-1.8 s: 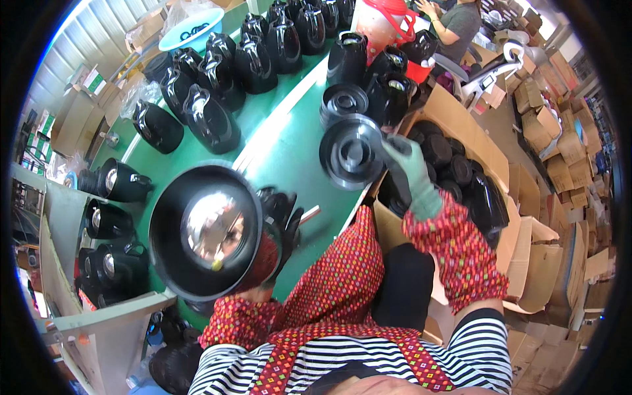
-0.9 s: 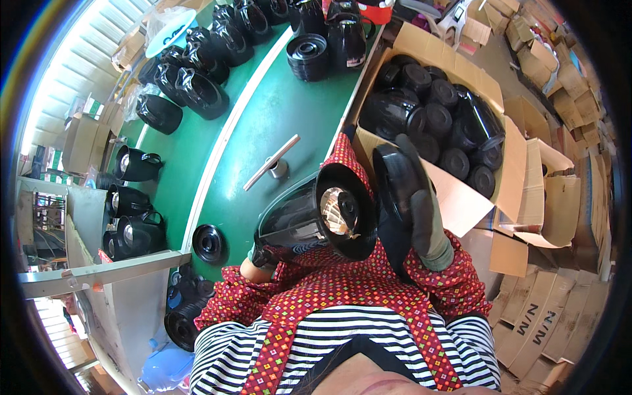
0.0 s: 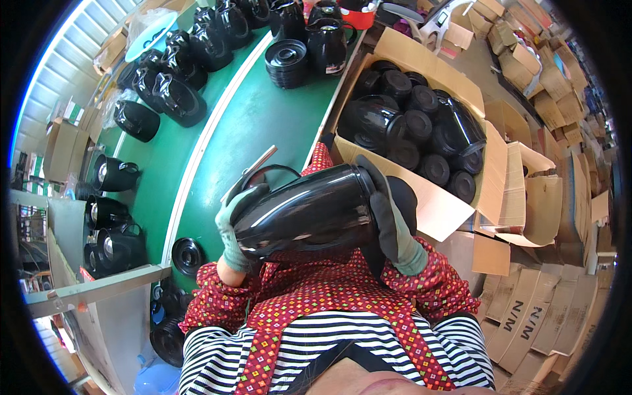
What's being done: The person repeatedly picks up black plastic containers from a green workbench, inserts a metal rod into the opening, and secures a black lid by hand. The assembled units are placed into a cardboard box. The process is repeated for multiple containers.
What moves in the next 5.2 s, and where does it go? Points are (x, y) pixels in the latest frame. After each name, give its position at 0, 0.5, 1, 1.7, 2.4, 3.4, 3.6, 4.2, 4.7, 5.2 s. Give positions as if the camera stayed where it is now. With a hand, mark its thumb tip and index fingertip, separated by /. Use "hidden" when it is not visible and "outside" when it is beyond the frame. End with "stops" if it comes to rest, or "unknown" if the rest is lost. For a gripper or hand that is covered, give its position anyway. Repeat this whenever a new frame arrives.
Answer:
black plastic thermos jug: (304, 215) (311, 210) (311, 223) (319, 238) (315, 241) (324, 235) (323, 235) (337, 226) (316, 246) (360, 212)
round black base lid: (371, 202) (378, 192) (384, 224) (395, 235) (381, 247) (410, 237) (400, 239) (410, 233) (391, 261) (425, 194)
left hand: (279, 218)/(262, 187) (282, 212)/(263, 181) (294, 226)/(295, 191) (281, 228)/(270, 201) (312, 235)/(318, 207) (296, 235)/(289, 193) (286, 224)/(279, 186) (304, 219)/(297, 181) (313, 226)/(332, 216) (316, 228)/(319, 210)
right hand: (373, 192)/(357, 161) (390, 220)/(374, 145) (371, 269)/(372, 178) (395, 221)/(381, 180) (364, 280)/(374, 201) (412, 225)/(384, 183) (408, 207)/(372, 185) (414, 210)/(394, 184) (368, 309)/(380, 220) (426, 182)/(402, 157)

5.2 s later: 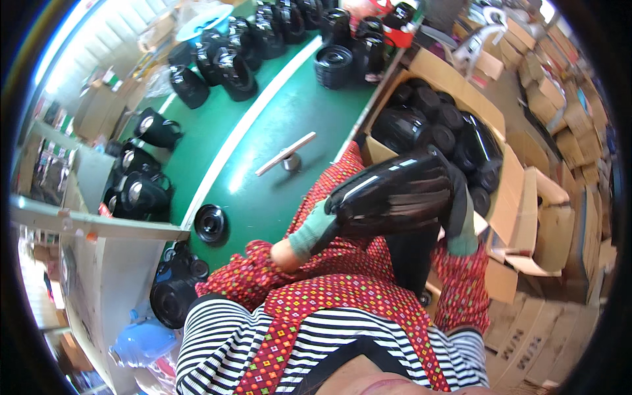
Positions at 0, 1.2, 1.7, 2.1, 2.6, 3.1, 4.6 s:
black plastic thermos jug: (390, 196) (392, 179) (361, 180) (369, 188) (367, 174) (391, 225) (383, 196)
round black base lid: (448, 186) hidden hidden hidden hidden hidden (389, 168)
metal T-handle wrench: (287, 155) (287, 155) (287, 155) (287, 155) (287, 155) (287, 155) (391, 179)
left hand: (347, 206)/(352, 192) (380, 223)/(372, 170) (354, 222)/(365, 183) (359, 225)/(374, 190) (360, 217)/(361, 167) (287, 180)/(281, 140) (377, 161)/(379, 180)
right hand: (450, 173)/(431, 153) (437, 158)/(409, 152) (386, 213)/(397, 153) (385, 226)/(377, 190) (424, 180)/(431, 140) (409, 200)/(409, 188) (384, 181)/(385, 156)

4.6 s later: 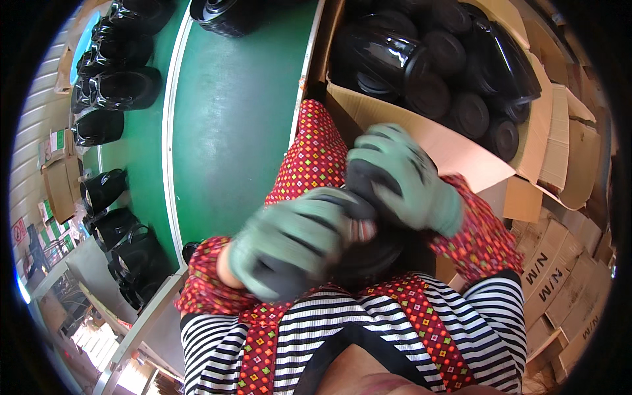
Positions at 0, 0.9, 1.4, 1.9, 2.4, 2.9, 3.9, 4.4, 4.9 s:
black plastic thermos jug: (370, 252) (370, 252) (370, 252) (342, 223) (128, 166) (117, 121) stops
round black base lid: (370, 242) (370, 242) (370, 242) (352, 158) hidden hidden hidden hidden hidden
metal T-handle wrench: (357, 227) (352, 190) (332, 141) (236, 185) (229, 195) stops
black plastic thermos jug: (103, 190) (103, 190) (103, 190) (103, 190) (103, 190) (103, 190) (181, 164) (308, 233) (239, 183)
round black base lid: (214, 7) (214, 7) (214, 7) (214, 7) (214, 7) (214, 7) (214, 7) (214, 7) outside
left hand: (303, 304)/(326, 285) (351, 181)/(367, 132) (299, 151)/(305, 116) (270, 205)/(231, 163) (132, 192)/(143, 180) (110, 142)/(96, 160) (186, 238)/(170, 237) (269, 202)/(296, 180) (234, 176)/(254, 158)
right hand: (353, 199)/(345, 159) (384, 224)/(375, 162) (421, 215)/(424, 152) (413, 177)/(411, 142) (271, 130)/(271, 106) (289, 160)/(277, 136) (150, 196)/(178, 155) (348, 292)/(283, 187) outside/(290, 7)

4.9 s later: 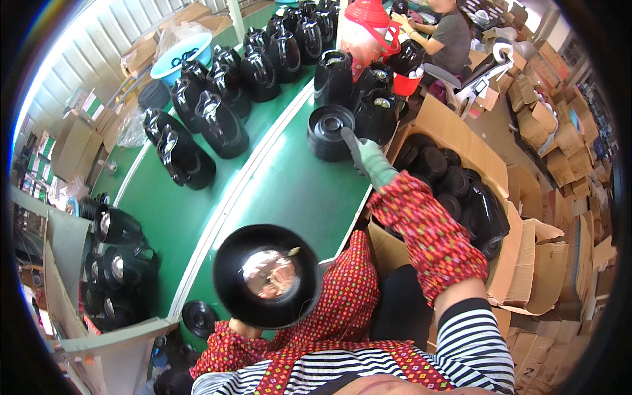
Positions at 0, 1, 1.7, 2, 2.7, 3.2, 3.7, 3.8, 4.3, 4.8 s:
black plastic thermos jug: (267, 276) (347, 276) (344, 347) (349, 340) (367, 353) (368, 358) (380, 352) (372, 345) (358, 334) (359, 354)
round black base lid: (331, 123) hidden (416, 358) (421, 353) (451, 369) (447, 362) (439, 342) (435, 338) (423, 332) (427, 362)
left hand: (274, 269)/(293, 261) (353, 291)/(354, 258) (343, 341)/(344, 315) (341, 334)/(336, 304) (326, 335)/(319, 301) (331, 346)/(333, 318) (337, 342)/(336, 319) (330, 338)/(328, 313) (321, 325)/(306, 295) (338, 346)/(348, 312)
right hand: (345, 133)/(352, 152) (405, 314)/(378, 280) (398, 364)/(411, 296) (408, 361)/(414, 295) (443, 364)/(431, 300) (432, 341)/(415, 300) (443, 301)/(402, 285) (441, 299)/(396, 287) (430, 301)/(399, 279) (410, 365)/(425, 321)

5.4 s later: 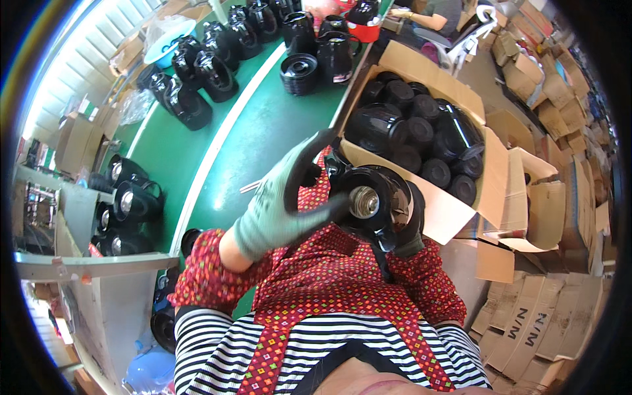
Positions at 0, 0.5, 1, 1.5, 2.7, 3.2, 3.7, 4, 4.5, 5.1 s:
metal T-handle wrench: (253, 187) (253, 187) (253, 187) (306, 151) (382, 155) (368, 162) (386, 161) (362, 151) (369, 159) (312, 147)
black plastic thermos jug: (373, 204) (370, 200) (368, 233) (361, 242) stops
round black base lid: hidden hidden (373, 193) (359, 203) stops
left hand: (344, 217)/(334, 142) (357, 240)/(355, 198) (284, 218)/(281, 177) (271, 192)/(282, 164) (368, 192)/(386, 154) (353, 173)/(365, 164) (359, 205)/(372, 183) (407, 224)/(423, 187) (381, 238)/(395, 227) (327, 175)/(339, 149)
right hand: (371, 207)/(365, 178) (400, 191)/(383, 170) (380, 193)/(380, 187) (371, 198)/(360, 170) (366, 189)/(363, 182) (376, 215)/(373, 169) (350, 144)/(337, 138) (329, 177)/(319, 182) (360, 200)/(350, 184) (362, 156)/(357, 133)

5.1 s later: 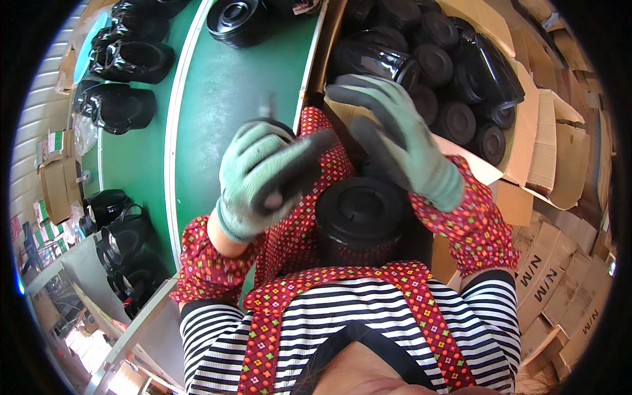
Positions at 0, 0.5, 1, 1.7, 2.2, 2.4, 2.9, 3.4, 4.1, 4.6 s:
metal T-handle wrench: (269, 158) (243, 143) (238, 138) (228, 130) stops
black plastic thermos jug: (359, 235) (367, 207) (241, 172) (124, 136) (112, 121) stops
round black base lid: (359, 207) (382, 166) hidden hidden hidden hidden hidden hidden hidden hidden
black plastic thermos jug: (377, 63) (377, 63) (377, 63) (377, 63) (377, 63) (379, 64) (391, 52) (430, 12) (439, 22) (439, 22)
black plastic thermos jug: hidden hidden hidden hidden (373, 90) (373, 90) (373, 90) (373, 90) (361, 81) (363, 81)
left hand: (303, 179)/(311, 142) (291, 180)/(287, 135) (212, 264)/(183, 221) (106, 154)/(113, 150) (124, 110)/(119, 110) (294, 80)/(292, 61) (393, 78)/(365, 46) (436, 27)/(416, 12) (366, 106)/(356, 73) (378, 109)/(358, 82)
right hand: (350, 140)/(337, 104) (396, 185)/(391, 154) (235, 101)/(215, 121) (236, 129)/(233, 130) (441, 88)/(438, 86) (421, 63)/(420, 63) (417, 68)/(421, 67) (450, 13)/(461, 8) (386, 90)/(388, 90) (382, 92)/(384, 95)

